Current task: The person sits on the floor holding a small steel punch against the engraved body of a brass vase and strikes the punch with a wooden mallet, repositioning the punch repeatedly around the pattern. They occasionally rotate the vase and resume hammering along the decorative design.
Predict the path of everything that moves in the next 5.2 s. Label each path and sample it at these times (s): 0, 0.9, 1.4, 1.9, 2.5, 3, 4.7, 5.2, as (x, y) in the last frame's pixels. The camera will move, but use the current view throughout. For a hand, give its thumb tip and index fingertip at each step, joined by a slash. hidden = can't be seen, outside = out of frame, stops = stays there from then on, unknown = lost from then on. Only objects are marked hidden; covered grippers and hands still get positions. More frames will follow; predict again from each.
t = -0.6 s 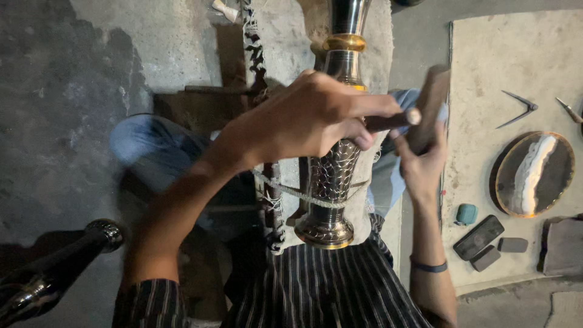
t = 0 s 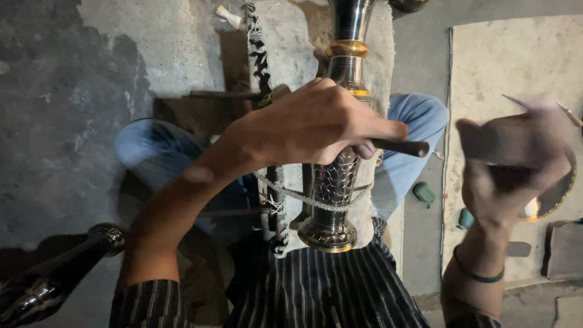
small steel punch: (397, 146) (390, 129) (373, 102) (331, 101) (363, 105) (388, 107) (297, 117) (327, 136)
wooden block mallet: (506, 141) (473, 102) (420, 54) (313, 60) (424, 27) (576, 42) hidden hidden
left hand: (370, 145)/(410, 137) (363, 127)/(395, 111) (364, 117)/(381, 103) (352, 116)/(344, 111) (366, 118)/(374, 108) (376, 121)/(405, 93) (327, 136)/(312, 119) (357, 159)/(346, 141)
right hand: (471, 142)/(516, 112) (504, 119)/(503, 67) (482, 71)/(474, 16) (408, 8)/outside (415, 68)/(442, 4) (497, 86)/(532, 64) unknown

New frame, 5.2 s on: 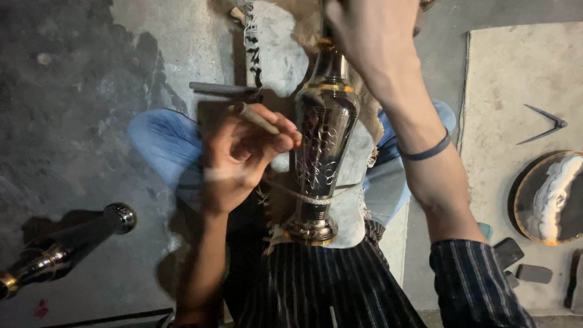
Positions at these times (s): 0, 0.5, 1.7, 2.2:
small steel punch: (259, 119) (271, 142) (257, 155) hidden
wooden block mallet: hidden hidden (173, 104) (238, 141)
left hand: (288, 143)/(276, 125) (294, 152)/(283, 148) (280, 164)/(271, 162) (282, 167)/(274, 160)

